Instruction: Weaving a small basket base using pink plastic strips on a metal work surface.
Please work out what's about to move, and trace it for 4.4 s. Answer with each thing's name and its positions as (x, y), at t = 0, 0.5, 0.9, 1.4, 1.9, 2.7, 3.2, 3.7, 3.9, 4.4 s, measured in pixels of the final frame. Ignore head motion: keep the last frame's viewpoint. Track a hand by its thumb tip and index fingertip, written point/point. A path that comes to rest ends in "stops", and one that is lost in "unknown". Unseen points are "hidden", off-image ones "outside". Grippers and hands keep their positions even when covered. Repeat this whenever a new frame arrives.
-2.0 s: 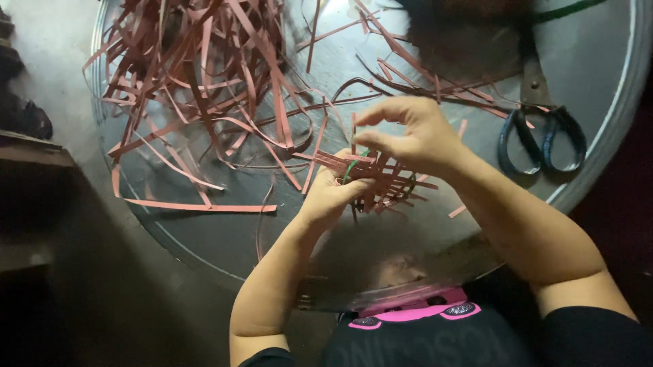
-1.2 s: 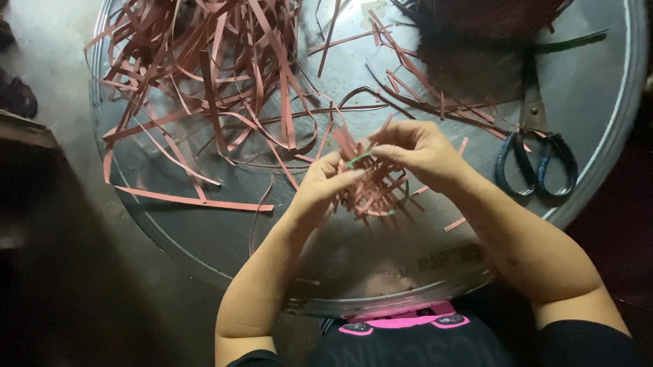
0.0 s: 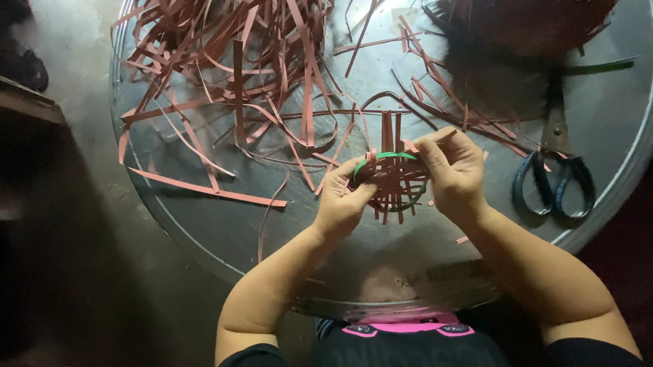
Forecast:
left hand: (384, 177)/(384, 157) (383, 178)/(378, 156) (388, 176)/(380, 157) (388, 177)/(385, 160) (393, 174)/(387, 160) (373, 171)/(366, 158) (380, 170)/(373, 155) (381, 184)/(375, 161) (385, 183)/(376, 157) (378, 176)/(370, 151)
right hand: (422, 140)/(419, 147) (424, 145)/(413, 153) (430, 139)/(410, 149) (427, 143)/(407, 155) (426, 148)/(409, 161) (440, 156)/(410, 148) (404, 180)/(404, 157) (405, 159)/(409, 149) stops

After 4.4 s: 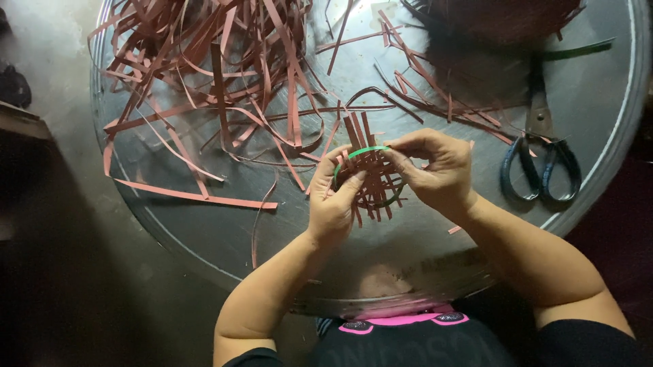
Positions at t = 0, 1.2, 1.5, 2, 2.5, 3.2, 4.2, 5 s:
right hand: (388, 150)/(391, 143) (383, 149)/(393, 152) (375, 155)/(387, 166) (398, 161)/(388, 165) (401, 166)/(397, 164) (395, 165)/(391, 167) (391, 152)/(390, 156) (394, 164)/(395, 157)

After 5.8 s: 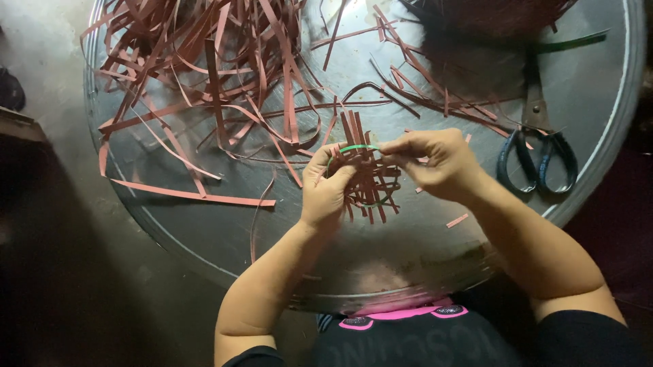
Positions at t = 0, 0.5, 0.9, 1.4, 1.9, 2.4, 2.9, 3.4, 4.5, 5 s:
woven pink basket base with green ring: (365, 176) (369, 180) (373, 179) (377, 179) (380, 181) (380, 182) (380, 180) (378, 185) stops
left hand: (364, 162)/(357, 145) (368, 168)/(360, 149) (368, 170)/(361, 152) (369, 176)/(365, 158) (370, 179)/(366, 165) (380, 174)/(373, 164) (371, 181)/(370, 163) (369, 173)/(364, 159) stops
right hand: (391, 157)/(382, 152) (392, 158)/(389, 155) (399, 156)/(391, 153) (402, 156)/(395, 153) (402, 161)/(397, 152) (404, 163)/(400, 158) (404, 161)/(395, 155) (392, 170)/(390, 162) (392, 165)/(386, 160) (392, 160)/(385, 158)

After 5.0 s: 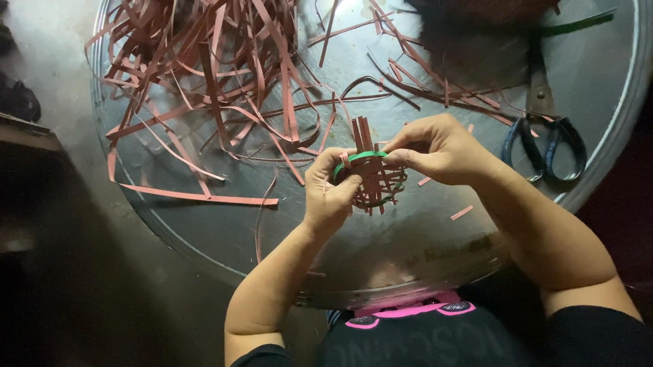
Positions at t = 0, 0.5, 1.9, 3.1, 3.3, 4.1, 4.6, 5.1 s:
woven pink basket base with green ring: (371, 178) (370, 176) (385, 175) (373, 145) (381, 151) (356, 141) (356, 157) (356, 160)
left hand: (364, 171)/(358, 155) (363, 167)/(357, 151) (356, 165)/(338, 121) (359, 154)/(355, 143) (374, 166)/(368, 145) (357, 147)/(352, 137) (344, 148)/(313, 99) (347, 153)/(320, 117)
right hand: (389, 154)/(382, 152) (385, 151)/(380, 150) (415, 157)/(404, 150) (416, 122)/(442, 72) (403, 112)/(432, 66) (374, 139)/(387, 111) (365, 151)/(365, 127) (359, 156)/(360, 131)

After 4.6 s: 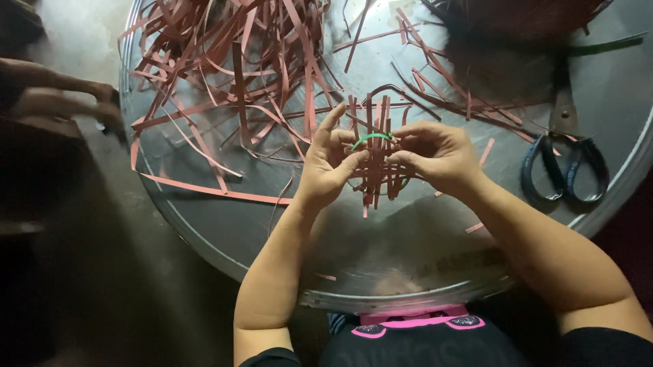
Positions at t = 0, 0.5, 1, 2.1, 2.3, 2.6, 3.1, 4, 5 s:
woven pink basket base with green ring: (377, 164) (377, 167) (386, 176) (394, 178) stops
left hand: (366, 154)/(339, 104) (368, 159)/(344, 122) (378, 162)/(358, 127) (392, 193)/(391, 135) (392, 193)/(391, 134) (392, 192)/(389, 135) (393, 193)/(393, 136) (393, 192)/(390, 136) (397, 190)/(393, 159)
right hand: (386, 159)/(388, 136) (381, 163)/(384, 139) (400, 158)/(395, 142) (413, 167)/(414, 154) (412, 165)/(414, 152) (412, 164)/(414, 151) (414, 162)/(417, 152) (413, 162)/(418, 153) (415, 135)/(418, 131)

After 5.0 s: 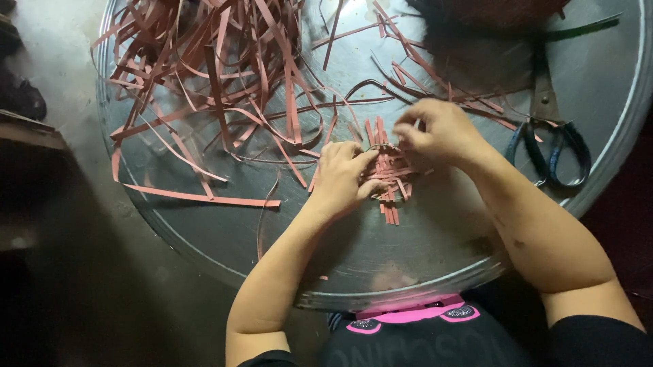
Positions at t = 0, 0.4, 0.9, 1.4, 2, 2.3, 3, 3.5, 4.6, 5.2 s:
left hand: (383, 187)/(376, 156) (384, 185)/(380, 155) (383, 186)/(381, 156) (380, 185)/(380, 157) (379, 186)/(374, 163) (378, 185)/(377, 157) (379, 185)/(373, 146) (378, 185)/(373, 147) (381, 186)/(374, 147) (381, 188)/(360, 139)
right hand: (396, 131)/(399, 126) (382, 131)/(381, 113) (384, 122)/(390, 118) (379, 113)/(384, 111) (370, 123)/(374, 116) (375, 127)/(371, 112) (377, 138)/(373, 133) (391, 159)/(378, 158) (382, 160)/(375, 143) (383, 166)/(380, 143)

